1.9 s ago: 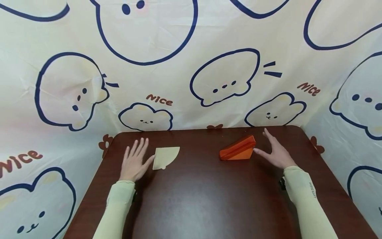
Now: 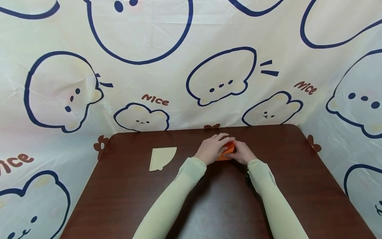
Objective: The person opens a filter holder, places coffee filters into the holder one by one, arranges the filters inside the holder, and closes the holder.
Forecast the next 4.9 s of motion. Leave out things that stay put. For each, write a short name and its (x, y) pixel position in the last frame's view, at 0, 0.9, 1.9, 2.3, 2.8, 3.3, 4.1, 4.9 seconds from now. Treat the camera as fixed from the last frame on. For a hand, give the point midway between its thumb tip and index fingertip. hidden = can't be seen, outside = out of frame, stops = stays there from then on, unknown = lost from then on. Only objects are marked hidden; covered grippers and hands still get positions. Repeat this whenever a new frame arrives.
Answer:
beige paper coffee filter: (162, 157) (162, 157) (162, 157) (162, 157) (162, 157) (162, 157) (162, 157) (168, 152)
left hand: (228, 143) (213, 140) (185, 143) (182, 146) (182, 146) (182, 146) (180, 145) (164, 155)

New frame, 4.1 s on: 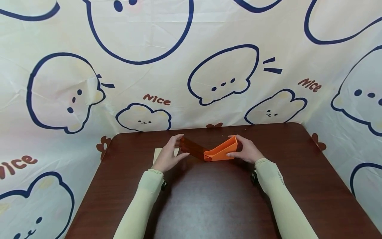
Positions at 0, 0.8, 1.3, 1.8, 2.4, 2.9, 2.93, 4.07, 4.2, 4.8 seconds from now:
beige paper coffee filter: (158, 154) (171, 153) (171, 153) (169, 155) (169, 154) (170, 154) (170, 154) (165, 137) (163, 132) (172, 126)
left hand: (182, 144) (166, 155) (165, 156) (162, 154) (162, 151) (158, 149) (158, 149) (152, 137) (151, 134) (158, 128)

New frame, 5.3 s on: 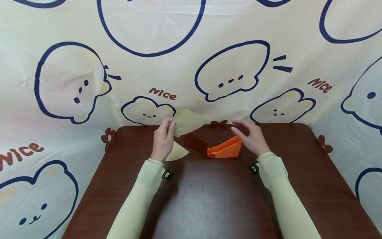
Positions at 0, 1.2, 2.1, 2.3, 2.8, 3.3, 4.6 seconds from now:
beige paper coffee filter: (187, 121) (207, 127) (210, 129) (212, 128) (209, 127) (210, 128) (219, 131)
left hand: (172, 123) (189, 133) (190, 132) (190, 131) (188, 133) (192, 130) (209, 130)
right hand: (228, 125) (218, 122) (223, 124) (221, 127) (220, 126) (220, 127) (225, 128)

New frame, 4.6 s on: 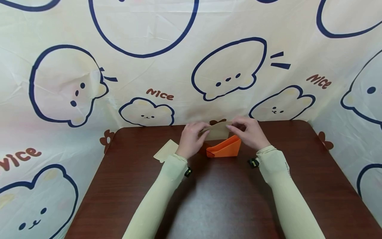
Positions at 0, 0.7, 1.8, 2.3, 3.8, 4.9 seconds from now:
beige paper coffee filter: (217, 131) (224, 132) (226, 138) (225, 139) stops
left hand: (207, 129) (215, 132) (218, 138) (216, 138) (214, 139) (182, 127)
right hand: (223, 128) (229, 126) (231, 132) (230, 134) (227, 136) (229, 140)

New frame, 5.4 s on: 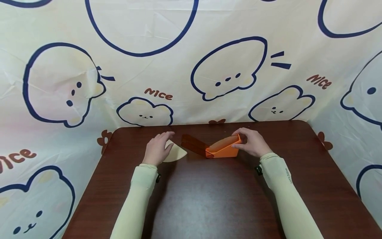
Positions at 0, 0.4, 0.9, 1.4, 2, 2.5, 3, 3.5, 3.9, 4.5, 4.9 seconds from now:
beige paper coffee filter: (175, 153) (173, 151) (174, 151) (173, 150) (174, 148) (172, 133) (192, 128) (209, 131) (213, 130) (216, 130) (217, 132)
left hand: (170, 140) (165, 151) (165, 151) (165, 148) (163, 142) (159, 130) (177, 124) (194, 126) (190, 132) stops
right hand: (229, 141) (229, 141) (229, 141) (229, 141) (229, 141) (228, 132) (215, 126) (213, 130) (218, 128) (221, 126) (224, 123)

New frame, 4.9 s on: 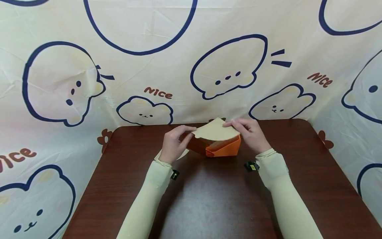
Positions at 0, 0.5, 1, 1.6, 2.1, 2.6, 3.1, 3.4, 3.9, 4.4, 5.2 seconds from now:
beige paper coffee filter: (215, 131) (214, 124) (213, 128) (218, 130) (222, 135) (224, 136) (225, 137) (225, 140) stops
left hand: (191, 131) (191, 132) (196, 131) (203, 132) (208, 135) (211, 137) (211, 140) (213, 141) stops
right hand: (224, 122) (222, 126) (222, 130) (224, 125) (227, 129) (229, 128) (230, 131) (231, 134) stops

